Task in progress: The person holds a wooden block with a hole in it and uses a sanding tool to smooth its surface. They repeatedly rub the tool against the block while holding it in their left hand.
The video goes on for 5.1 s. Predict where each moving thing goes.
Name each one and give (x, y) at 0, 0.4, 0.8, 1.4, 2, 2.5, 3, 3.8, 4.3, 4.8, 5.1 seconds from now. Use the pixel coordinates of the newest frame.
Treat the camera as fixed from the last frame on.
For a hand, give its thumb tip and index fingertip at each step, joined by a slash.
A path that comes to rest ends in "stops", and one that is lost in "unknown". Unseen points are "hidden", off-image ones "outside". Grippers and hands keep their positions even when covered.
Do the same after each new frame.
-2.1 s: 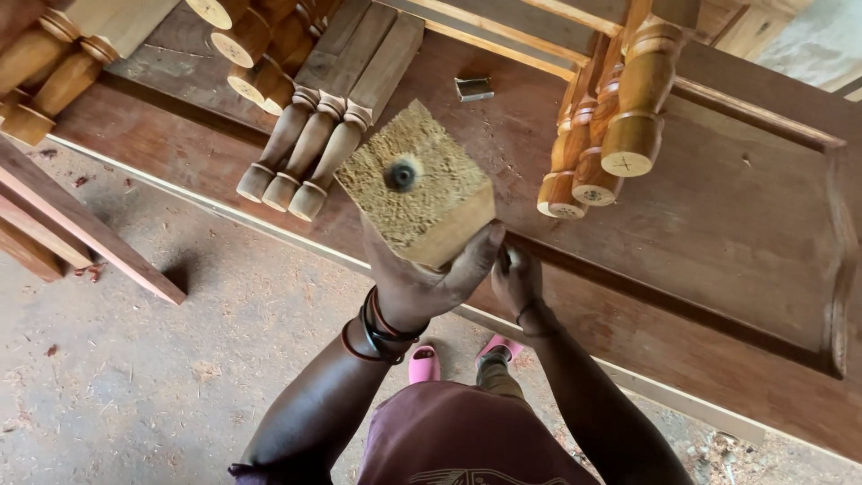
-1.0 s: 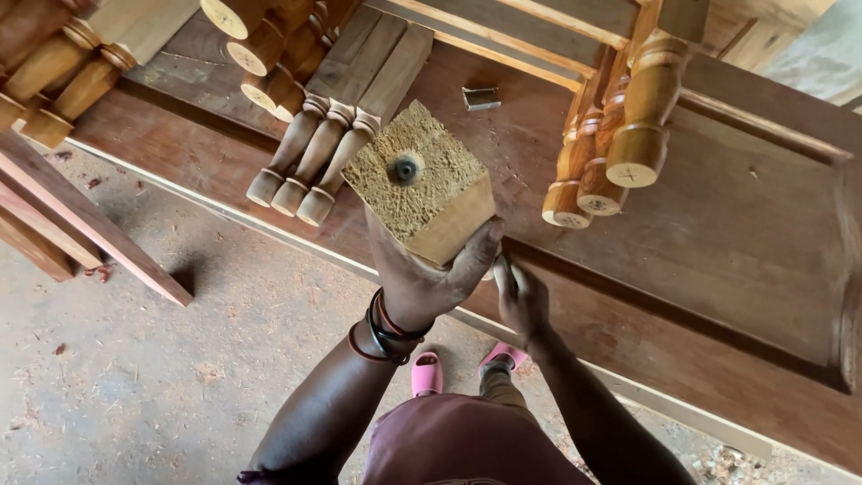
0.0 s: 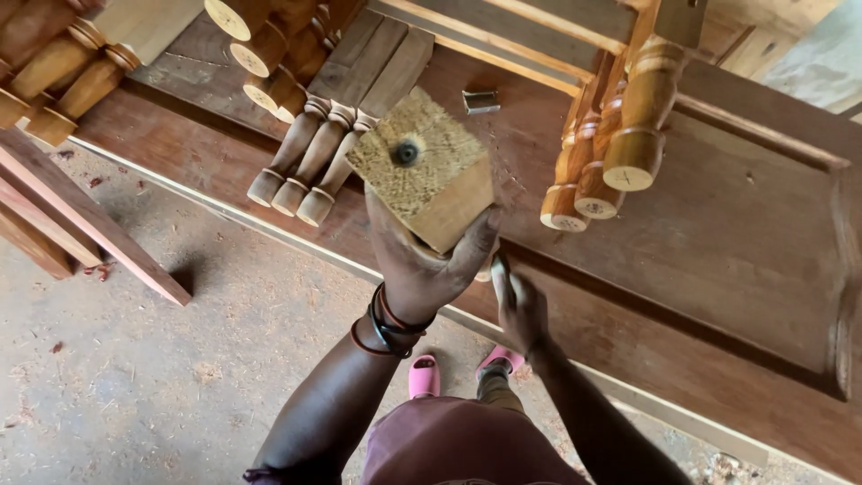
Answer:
wooden leg with square block end and hole: (426, 175) (433, 181) (437, 186) (471, 197) (433, 193) (430, 194) (424, 197) (452, 199) (457, 175) (457, 169) (452, 165)
flat pale sanding tool: (500, 276) (499, 202) (492, 241) (501, 250) (501, 247) (504, 222) (504, 257) (504, 217) (506, 294) stops
left hand: (493, 222)/(422, 163) (500, 225)/(429, 167) (511, 223)/(459, 178) (537, 228)/(491, 180) (505, 228)/(461, 170) (502, 230)/(463, 165) (486, 232)/(439, 170) (510, 277)/(488, 204) (526, 243)/(442, 183) (530, 235)/(482, 182) (520, 229)/(480, 177)
right hand: (501, 273)/(498, 273) (490, 220)/(493, 218) (493, 250)/(493, 253) (505, 258)/(499, 251) (500, 253)/(498, 254) (507, 235)/(506, 238) (506, 263)/(505, 262) (507, 224)/(508, 231) (508, 295)/(506, 296) (506, 278)/(507, 282) (507, 284)/(505, 284)

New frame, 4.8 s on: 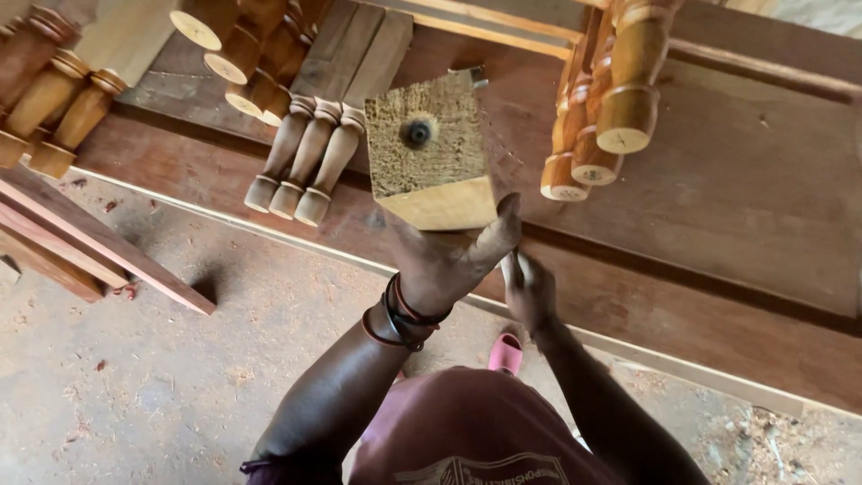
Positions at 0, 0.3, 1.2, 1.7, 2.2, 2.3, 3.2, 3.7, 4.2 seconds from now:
wooden leg with square block end and hole: (431, 156) (426, 153) (424, 163) (428, 164) (420, 168) (411, 170) (425, 165) (445, 163) (441, 155)
left hand: (512, 214)/(459, 166) (501, 210)/(457, 161) (507, 215)/(452, 173) (511, 215)/(468, 176) (502, 225)/(472, 207) (494, 223)/(467, 212) (509, 214)/(457, 173) (521, 214)/(455, 164) (516, 209)/(432, 149)
right hand: (510, 259)/(512, 263) (511, 265)/(509, 265) (508, 260)/(507, 259) (512, 240)/(505, 238) (504, 258)/(505, 252) (506, 273)/(506, 269) (505, 255)/(503, 253) (495, 248)/(500, 246) (500, 214)/(504, 200)

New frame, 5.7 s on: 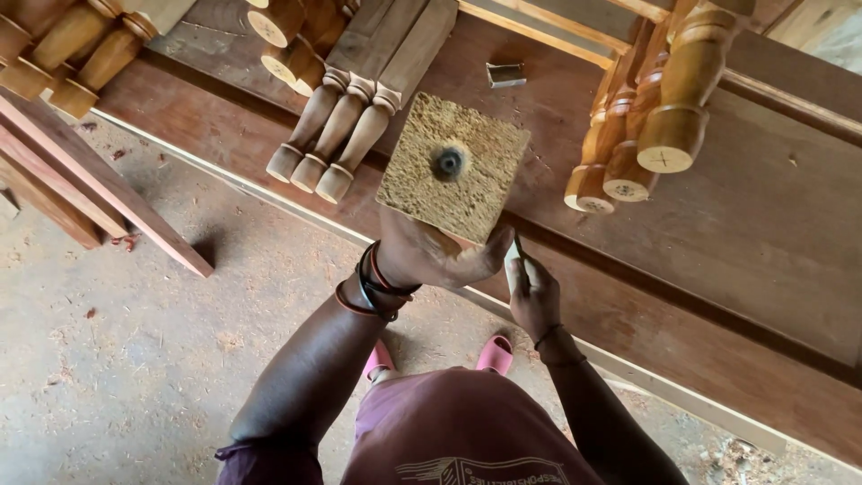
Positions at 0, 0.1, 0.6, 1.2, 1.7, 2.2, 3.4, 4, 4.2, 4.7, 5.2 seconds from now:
wooden leg with square block end and hole: (453, 171) (461, 185) (453, 151) (443, 110) (460, 125) (468, 127) (460, 115) (422, 106) (390, 105) (393, 107) (401, 102)
flat pale sanding tool: (515, 264) (512, 272) (502, 259) (502, 256) (501, 254) (499, 260) (497, 256) (498, 209) (514, 181) (488, 220) (487, 221)
left hand: (494, 245)/(477, 172) (491, 259)/(473, 169) (493, 224)/(464, 144) (493, 201)/(465, 136) (498, 208)/(445, 105) (502, 206)/(451, 101) (499, 193)/(448, 95) (475, 177)/(437, 109) (453, 169)/(414, 98) (451, 176)/(415, 101) (454, 182)/(420, 108)
right hand: (516, 261)/(513, 258) (508, 256)/(505, 252) (497, 241)/(500, 224) (496, 241)/(496, 238) (496, 238)/(497, 224) (491, 240)/(494, 225) (493, 238)/(495, 232) (493, 197)/(491, 197) (512, 187)/(510, 185) (482, 213)/(481, 211) (484, 225)/(483, 217)

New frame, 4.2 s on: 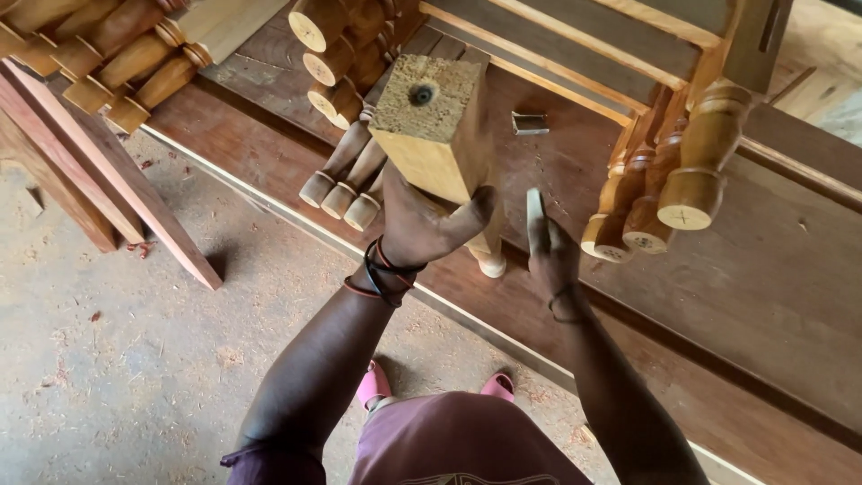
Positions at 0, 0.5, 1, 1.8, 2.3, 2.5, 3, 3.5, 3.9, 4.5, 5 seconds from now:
wooden leg with square block end and hole: (436, 137) (440, 140) (447, 136) (493, 140) (482, 134) (500, 140) (497, 135) (485, 141) (484, 139) (510, 147) (512, 128)
flat pale sanding tool: (536, 216) (507, 250) (505, 252) (506, 270) (507, 281) (508, 282) (509, 283) (511, 284) (511, 279) (514, 275) (512, 260)
left hand: (488, 200)/(459, 134) (486, 207)/(460, 137) (488, 213)/(464, 143) (513, 223)/(486, 142) (510, 217)/(484, 136) (520, 218)/(492, 137) (516, 219)/(500, 141) (509, 223)/(493, 142) (508, 225)/(497, 155) (524, 236)/(516, 157) (526, 216)/(515, 137)
right hand: (534, 221)/(532, 219) (502, 243)/(500, 241) (503, 255)/(502, 247) (504, 258)/(506, 248) (506, 271)/(508, 264) (506, 256)/(505, 249) (507, 231)/(513, 224) (513, 281)/(512, 277) (512, 272)/(510, 267) (510, 261)/(508, 256) (507, 258)/(509, 259)

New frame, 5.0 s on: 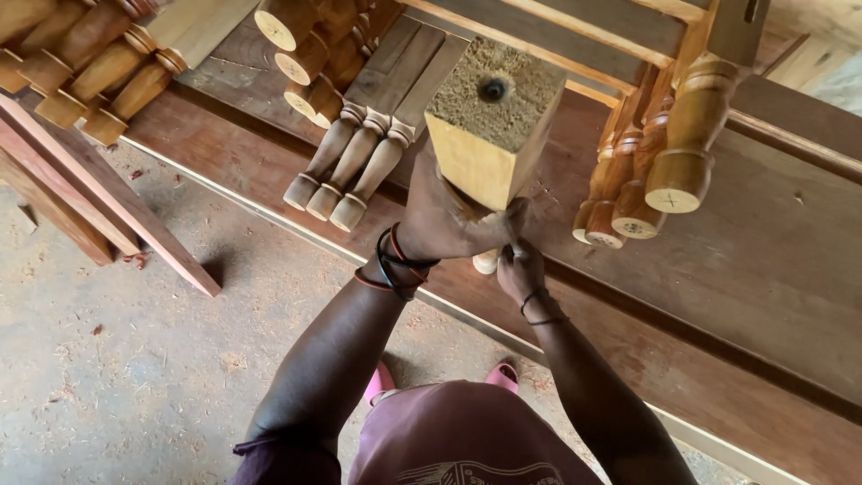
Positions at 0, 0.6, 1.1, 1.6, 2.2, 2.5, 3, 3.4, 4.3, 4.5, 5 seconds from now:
wooden leg with square block end and hole: (493, 124) (484, 125) (522, 146) (519, 139) (515, 126) (524, 124) (519, 125) (512, 115) (502, 116) (500, 122) (499, 123)
flat pale sanding tool: (508, 252) (505, 274) (506, 271) (507, 268) (505, 269) (506, 268) (507, 265) (507, 259) (508, 275) (506, 269) (515, 264)
left hand: (513, 214)/(496, 133) (507, 218)/(495, 137) (517, 240)/(505, 125) (532, 217)/(493, 119) (535, 205)/(506, 114) (537, 204)/(509, 119) (534, 203)/(502, 113) (530, 194)/(489, 109) (525, 195)/(483, 111) (524, 198)/(485, 112) (520, 205)/(493, 119)
right hand: (503, 250)/(504, 251) (507, 272)/(505, 271) (522, 232)/(525, 225) (500, 258)/(502, 257) (505, 266)/(505, 259) (504, 246)/(505, 244) (502, 260)/(502, 254) (504, 252)/(505, 252) (507, 270)/(506, 265) (507, 264)/(507, 260) (516, 264)/(518, 252)

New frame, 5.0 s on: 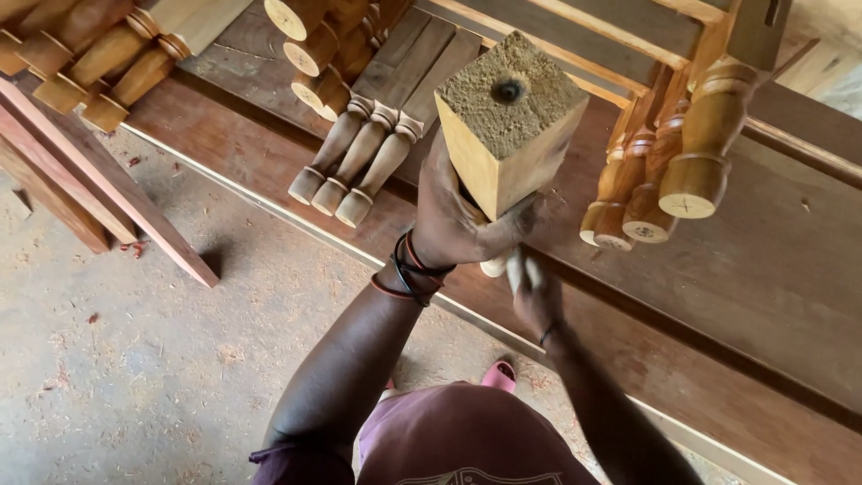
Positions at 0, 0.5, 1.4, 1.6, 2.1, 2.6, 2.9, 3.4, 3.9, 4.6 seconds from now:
wooden leg with square block end and hole: (506, 127) (517, 135) (528, 136) (542, 127) (548, 127) (534, 131) (561, 130) (561, 130) (567, 125) (619, 129)
flat pale sanding tool: (516, 265) (510, 277) (508, 285) (509, 284) (510, 280) (512, 277) (513, 268) (508, 277) (509, 275) (503, 290)
left hand: (527, 210)/(500, 122) (534, 219)/(506, 122) (542, 222)/(518, 118) (548, 215)/(523, 119) (549, 216)/(529, 122) (544, 221)/(520, 120) (557, 221)/(540, 127) (565, 216)/(542, 116) (566, 219)/(544, 113) (606, 208)/(581, 113)
right hand: (518, 265)/(519, 253) (507, 267)/(507, 260) (511, 277)/(510, 269) (509, 256)/(511, 255) (510, 260)/(511, 258) (513, 275)/(513, 276) (512, 263)/(512, 261) (507, 273)/(507, 270) (512, 269)/(511, 269) (505, 281)/(505, 277)

